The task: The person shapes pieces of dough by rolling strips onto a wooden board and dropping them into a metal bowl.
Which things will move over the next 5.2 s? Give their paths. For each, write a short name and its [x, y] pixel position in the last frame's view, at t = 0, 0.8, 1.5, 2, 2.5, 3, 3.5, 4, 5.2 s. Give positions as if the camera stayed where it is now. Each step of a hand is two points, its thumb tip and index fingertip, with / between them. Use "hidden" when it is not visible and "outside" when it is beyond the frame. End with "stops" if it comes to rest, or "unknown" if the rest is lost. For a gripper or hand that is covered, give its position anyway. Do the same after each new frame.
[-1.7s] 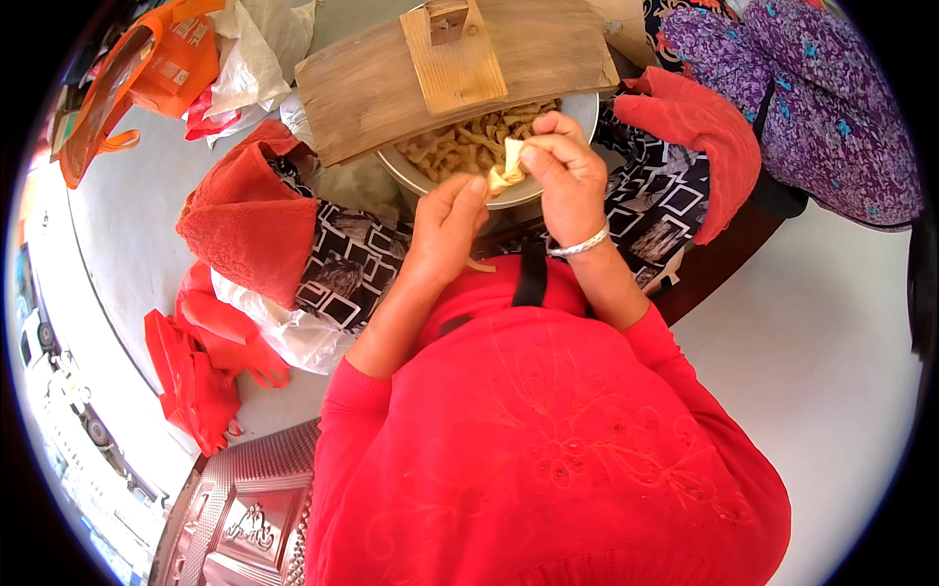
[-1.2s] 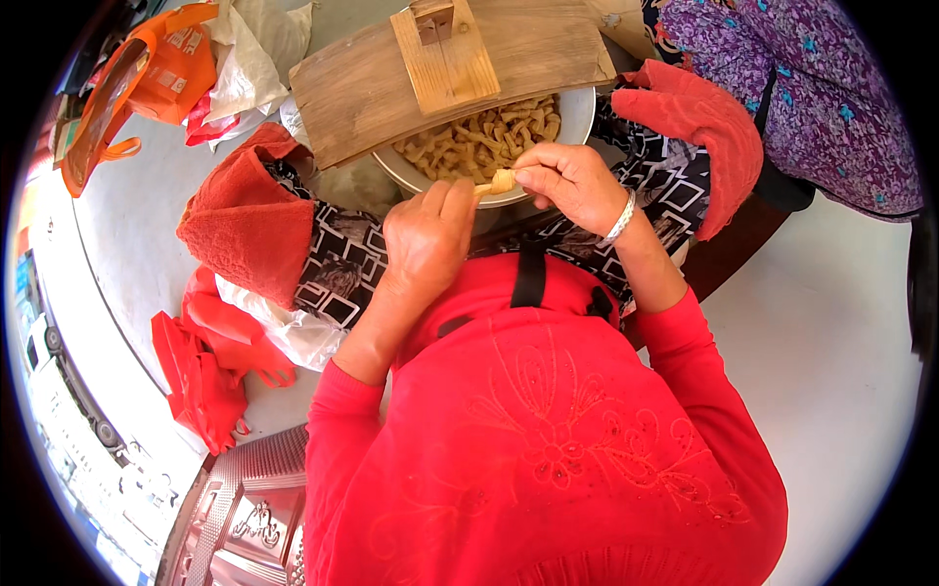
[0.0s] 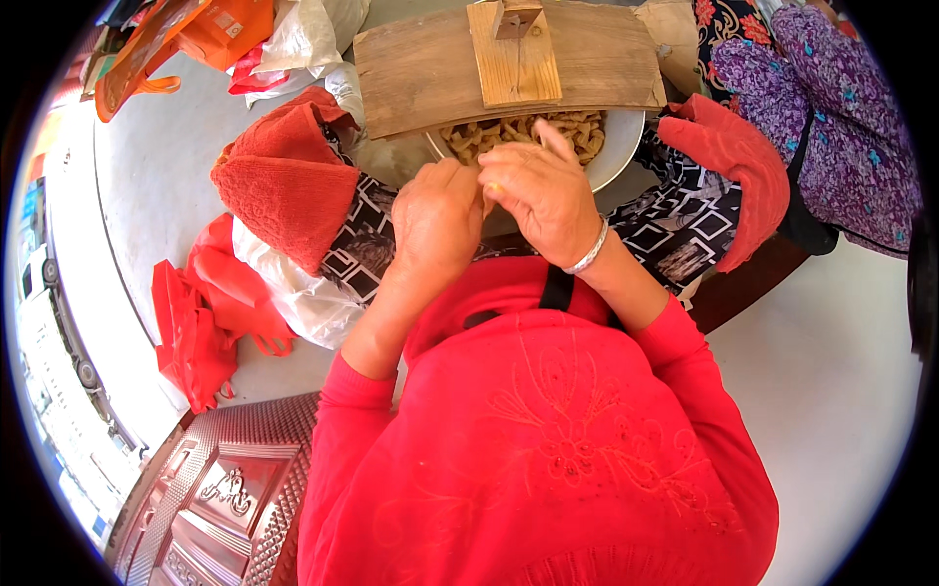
short yellow dough strip: [491, 190] [494, 183] [502, 171] [510, 182] [521, 185] [546, 184] [527, 94] [494, 72] hidden
left hand: [479, 190]/[473, 188] [496, 180]/[492, 173] [484, 173]/[478, 155] [493, 171]/[490, 190] [486, 179]/[479, 143] [527, 191]/[515, 199] [500, 105]/[505, 98] [481, 73]/[484, 72] [426, 198]/[421, 198]
right hand: [491, 189]/[490, 179] [503, 180]/[493, 174] [517, 171]/[492, 161] [522, 193]/[517, 182] [550, 196]/[550, 188] [571, 188]/[568, 190] [565, 112]/[559, 97] [543, 77]/[540, 73] [537, 217]/[537, 211]

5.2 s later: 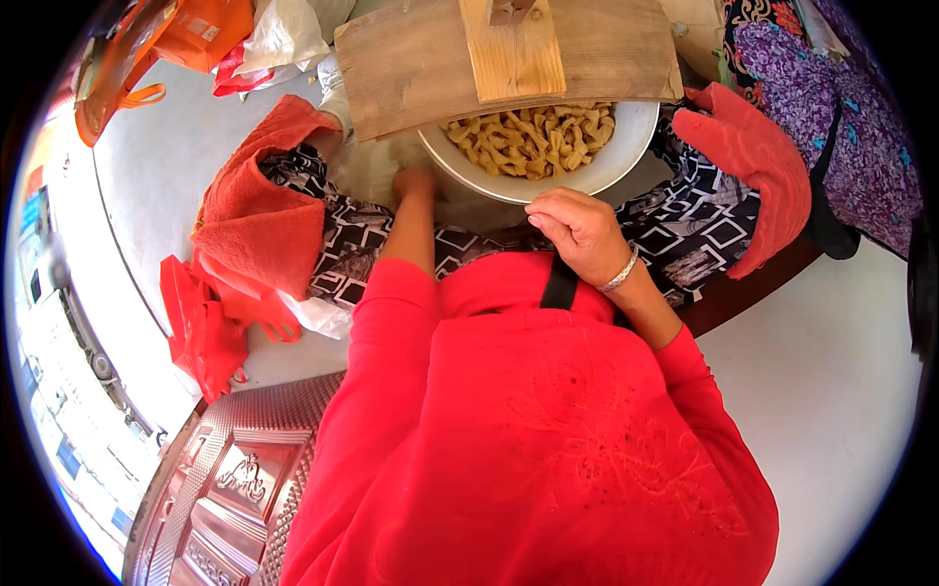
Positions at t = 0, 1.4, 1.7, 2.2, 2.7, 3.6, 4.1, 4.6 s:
long yellow dough strip: hidden [610, 378] [588, 375] [618, 229] [540, 223] [588, 249] [580, 223] [575, 141]
left hand: [429, 181]/[424, 181] [627, 528]/[651, 525] [306, 415]/[305, 347] [467, 186]/[466, 173] [486, 220]/[492, 214] [566, 259]/[575, 238] [543, 225]/[541, 223] [571, 163]/[585, 146]
right hand: [537, 218]/[537, 211] [573, 401]/[543, 342] [765, 290]/[783, 279] [689, 296]/[693, 274] [604, 246]/[622, 245] [607, 273]/[624, 261] [619, 188]/[625, 200] [570, 125]/[550, 107]

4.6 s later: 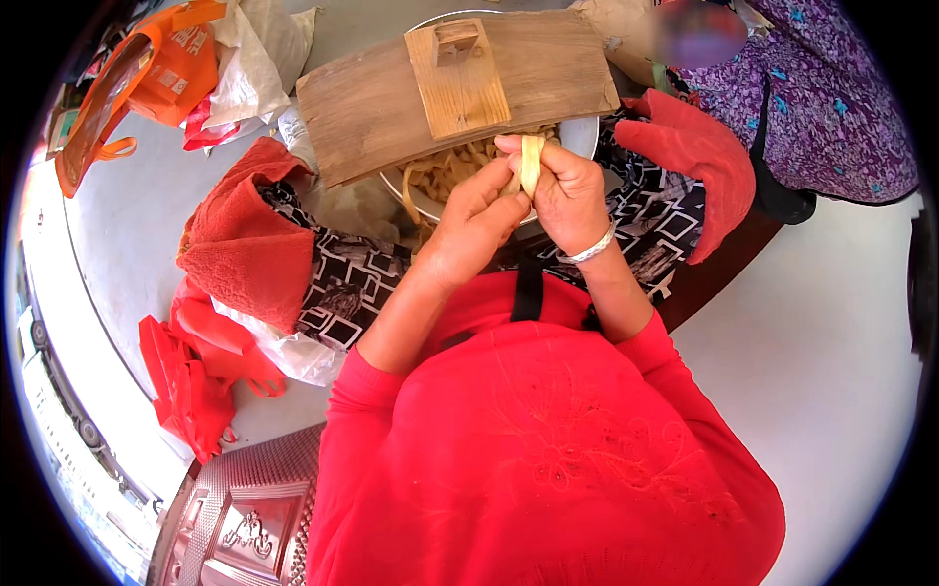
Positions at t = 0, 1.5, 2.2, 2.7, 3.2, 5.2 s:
long yellow dough strip: [528, 166] [484, 192] [487, 158] [456, 101] [491, 190] [486, 200]
left hand: [526, 186]/[538, 169] [470, 209]/[465, 204] [468, 165]/[472, 166] [438, 98]/[434, 104] [485, 157]/[497, 168] [470, 207]/[477, 209]
right hand: [522, 153]/[502, 138] [549, 161]/[549, 118] [515, 150]/[505, 145] [493, 92]/[494, 91] [484, 118]/[509, 132] [524, 157]/[514, 150]

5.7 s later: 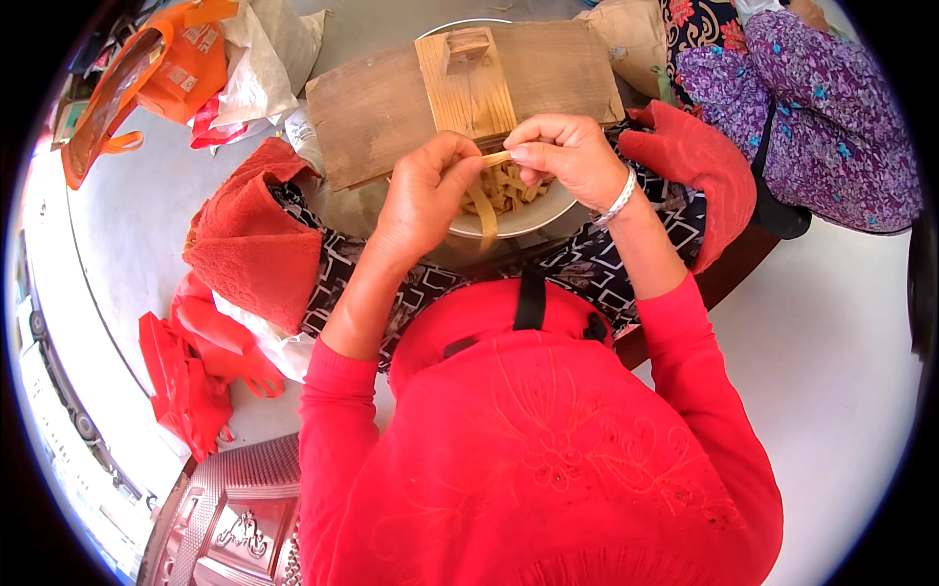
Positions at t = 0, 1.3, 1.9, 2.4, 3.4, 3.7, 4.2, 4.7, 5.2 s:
long yellow dough strip: [489, 163] [495, 238] [507, 180] [499, 187] [516, 179] [495, 254] [512, 173] [515, 202] [509, 202]
left hand: [475, 162]/[475, 160] [482, 162]/[485, 181] [493, 195]/[492, 187] [503, 197]/[499, 176] [511, 187]/[507, 178] [473, 158]/[463, 172] [510, 200]/[514, 196] [511, 218]/[514, 180] [489, 222]/[494, 242]
right hand: [513, 147]/[504, 148] [491, 244]/[478, 255] [505, 173]/[510, 184] [499, 196]/[496, 195] [518, 181]/[495, 186] [497, 262]/[486, 278] [517, 167]/[504, 157] [513, 196]/[494, 201] [532, 166]/[530, 160]

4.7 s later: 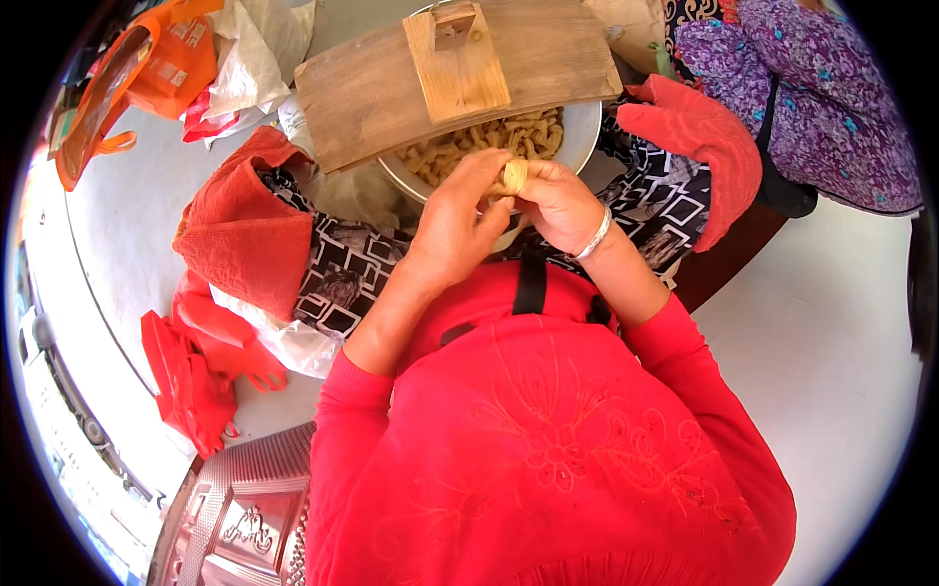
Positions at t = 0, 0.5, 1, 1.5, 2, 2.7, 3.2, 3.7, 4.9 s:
long yellow dough strip: [512, 177] [505, 178] [499, 174] [452, 95] [485, 231] [510, 130] [512, 178] [498, 165] [446, 93]
left hand: [508, 194]/[509, 154] [485, 199]/[491, 221] [482, 172]/[477, 169] [432, 94]/[438, 98] [467, 125]/[476, 136] [506, 156]/[520, 148] [489, 183]/[498, 164] [484, 157]/[490, 163] [421, 83]/[425, 85]
right hand: [509, 172]/[490, 178] [528, 140]/[526, 134] [510, 171]/[496, 159] [497, 83]/[491, 80] [468, 118]/[473, 116] [509, 129]/[497, 112] [505, 174]/[490, 190] [511, 162]/[510, 153] [494, 85]/[493, 83]

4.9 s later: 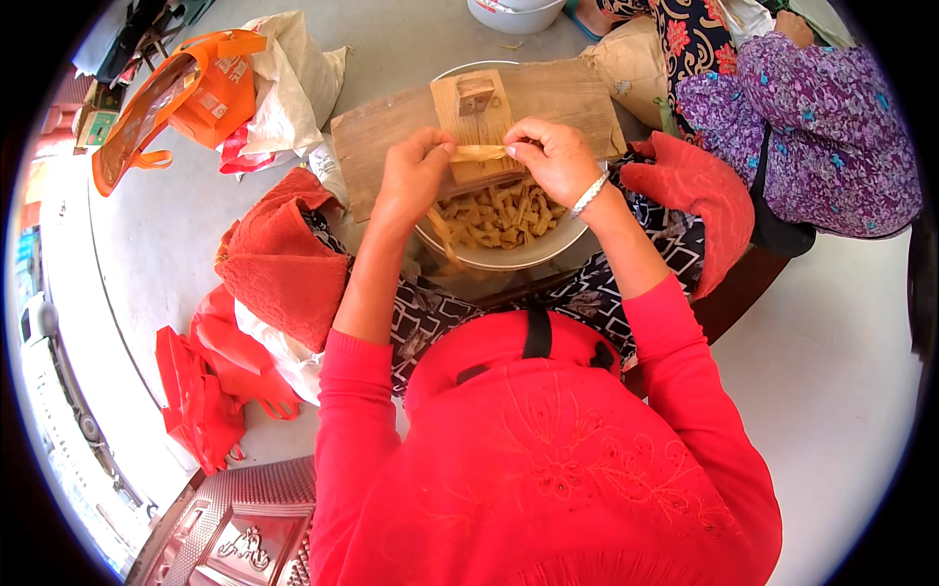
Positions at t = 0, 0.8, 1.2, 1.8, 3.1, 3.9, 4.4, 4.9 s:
long yellow dough strip: [469, 154] [506, 288] [514, 177] [510, 231] [493, 176] [482, 266] [534, 201] [515, 233]
left hand: [448, 143]/[451, 145] [494, 206]/[501, 220] [515, 207]/[524, 192] [514, 232]/[514, 208] [472, 178]/[477, 175] [499, 190]/[503, 194] [493, 196]/[513, 206] [497, 243]/[496, 240]
right hand: [512, 149]/[512, 146] [509, 281]/[503, 295] [513, 172]/[506, 153] [509, 228]/[499, 227] [527, 165]/[520, 170] [489, 174]/[504, 178] [512, 206]/[487, 199] [509, 233]/[521, 240]

